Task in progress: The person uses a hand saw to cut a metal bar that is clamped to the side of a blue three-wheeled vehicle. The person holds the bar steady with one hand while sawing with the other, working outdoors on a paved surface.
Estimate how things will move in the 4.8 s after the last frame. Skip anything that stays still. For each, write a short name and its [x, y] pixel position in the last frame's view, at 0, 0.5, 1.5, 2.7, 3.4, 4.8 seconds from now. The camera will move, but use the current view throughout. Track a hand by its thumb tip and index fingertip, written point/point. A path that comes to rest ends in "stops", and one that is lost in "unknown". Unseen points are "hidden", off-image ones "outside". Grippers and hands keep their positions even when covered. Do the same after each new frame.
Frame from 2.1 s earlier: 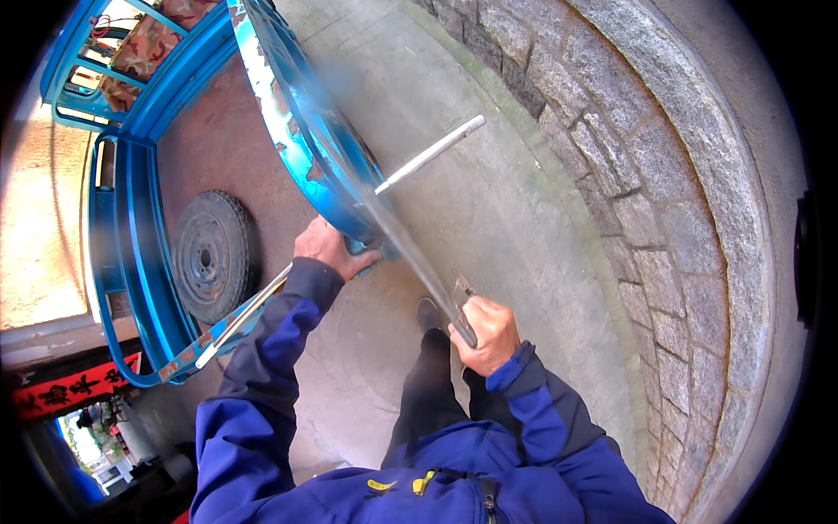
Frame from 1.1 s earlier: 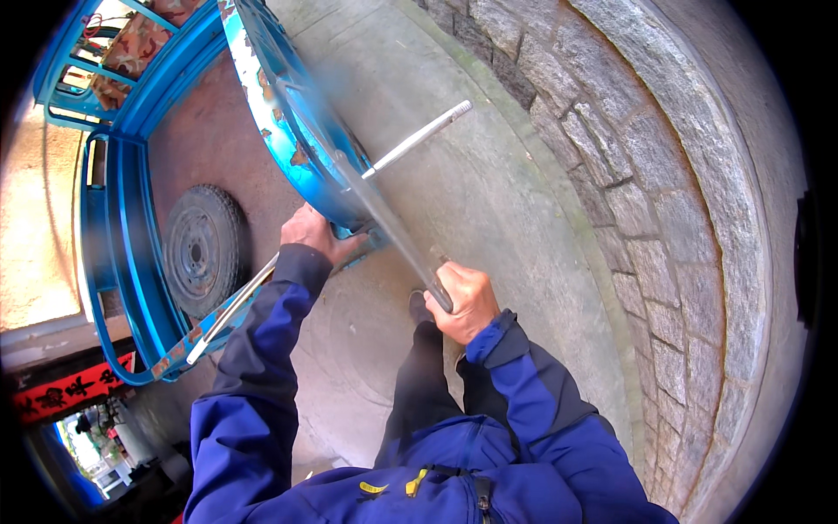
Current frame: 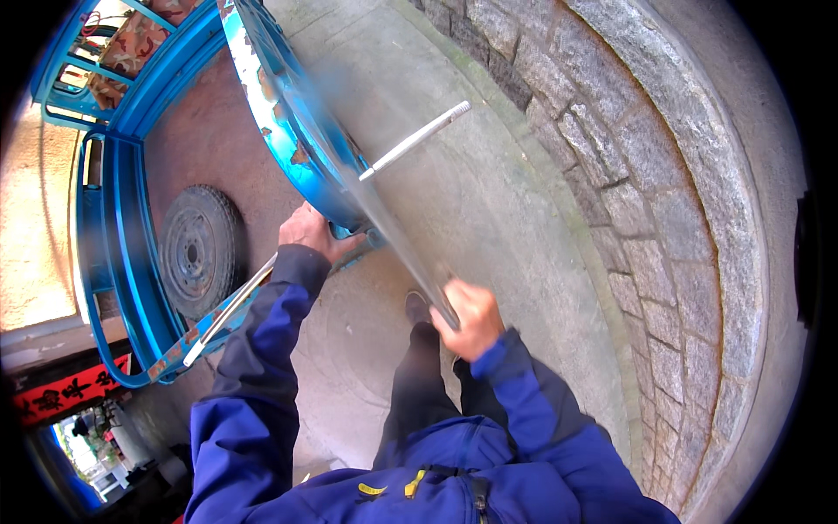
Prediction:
metal hacksaw: [389, 231] [382, 221] [386, 229] [397, 234] [380, 225] [396, 248]
right hand: [436, 314]/[450, 308] [434, 305]/[447, 300] [440, 315]/[453, 310] [441, 323]/[456, 315] [434, 324]/[449, 312] [454, 341]/[471, 341]

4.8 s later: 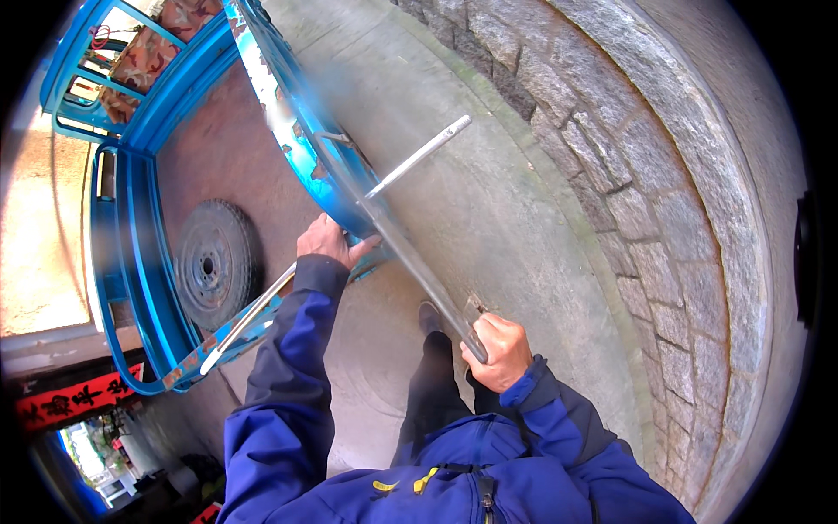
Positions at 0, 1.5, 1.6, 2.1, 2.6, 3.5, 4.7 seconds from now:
metal hacksaw: [409, 257] [408, 243] [407, 242] [398, 235] [421, 219] [408, 216] [396, 250]
right hand: [466, 344]/[481, 343] [462, 327]/[476, 324] [461, 326]/[475, 324] [454, 321]/[468, 313] [472, 336]/[485, 330] [463, 325]/[481, 323] [470, 343]/[484, 332]

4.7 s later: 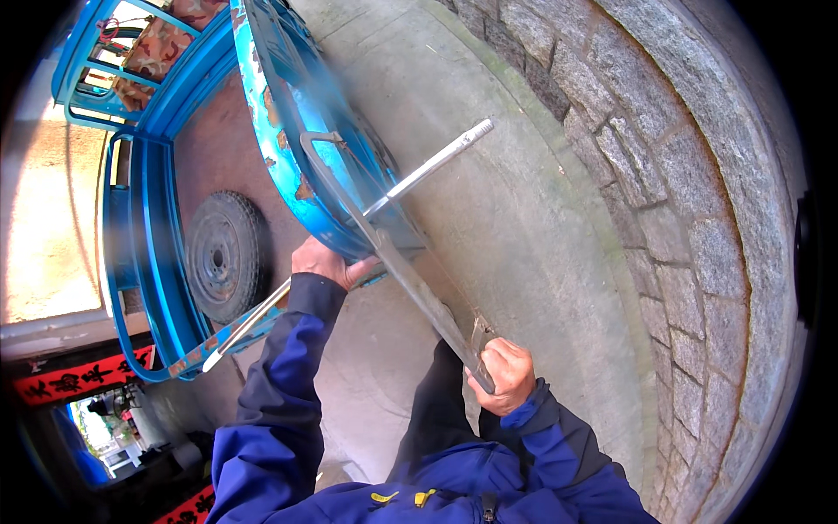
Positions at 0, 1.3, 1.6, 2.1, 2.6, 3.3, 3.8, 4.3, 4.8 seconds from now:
metal hacksaw: [401, 269] [388, 250] [394, 265] [388, 253] [384, 243] [378, 237] [389, 239] [394, 249] [398, 256]
right hand: [472, 375]/[487, 368] [460, 356]/[478, 354] [465, 365]/[482, 363] [460, 355]/[477, 355] [457, 347]/[474, 346] [447, 335]/[463, 330] [454, 344]/[474, 341] [455, 354]/[473, 350] [461, 360]/[478, 355]

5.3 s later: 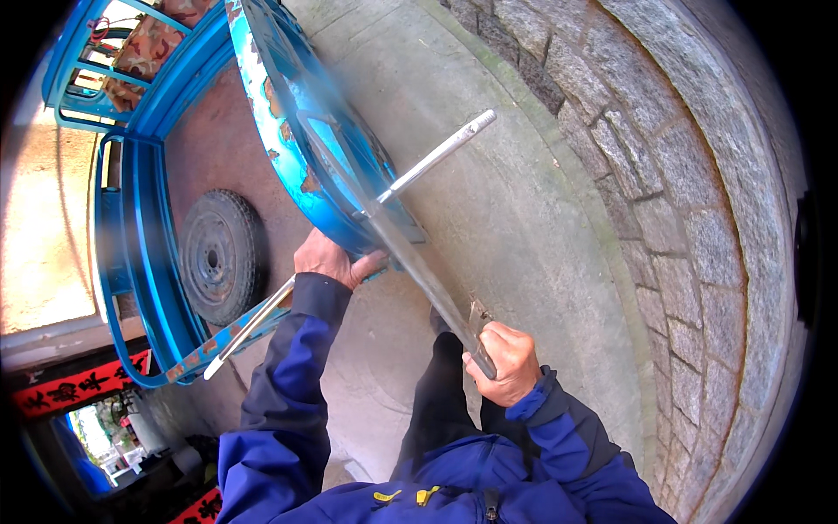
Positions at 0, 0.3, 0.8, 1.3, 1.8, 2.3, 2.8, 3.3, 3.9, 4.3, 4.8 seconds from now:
metal hacksaw: [402, 250] [404, 252] [413, 244] [406, 243] [403, 248] [417, 252] [420, 239] [429, 222] [444, 223] [437, 222] [417, 237]
left hand: [384, 250]/[360, 221] [380, 251]/[360, 217] [391, 247]/[368, 222] [391, 248]/[367, 220] [387, 252]/[367, 221] [389, 250]/[369, 222] [393, 248]/[369, 219] [394, 244]/[363, 218] [404, 247]/[366, 229] [403, 251]/[368, 229] [394, 252]/[366, 221]
right hand: [469, 357]/[489, 352] [469, 360]/[489, 356] [475, 354]/[493, 350] [473, 350]/[489, 348] [477, 351]/[493, 349] [487, 355]/[504, 351] [482, 345]/[498, 335] [484, 334]/[501, 328] [493, 335]/[506, 332] [488, 338]/[504, 331] [485, 348]/[495, 339]

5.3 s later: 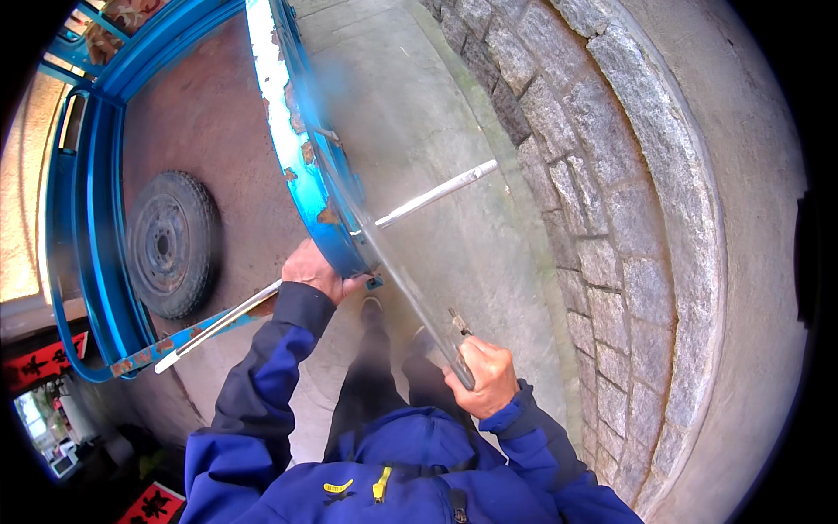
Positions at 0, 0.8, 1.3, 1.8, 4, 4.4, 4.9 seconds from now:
metal hacksaw: [390, 265] [374, 251] [368, 248] [364, 239] [356, 222] [370, 249] [378, 254]
right hand: [448, 371]/[463, 365] [432, 356]/[449, 348] [432, 348]/[446, 340] [424, 339]/[438, 331] [403, 333]/[420, 317] [425, 345]/[438, 345] [429, 351]/[444, 351]

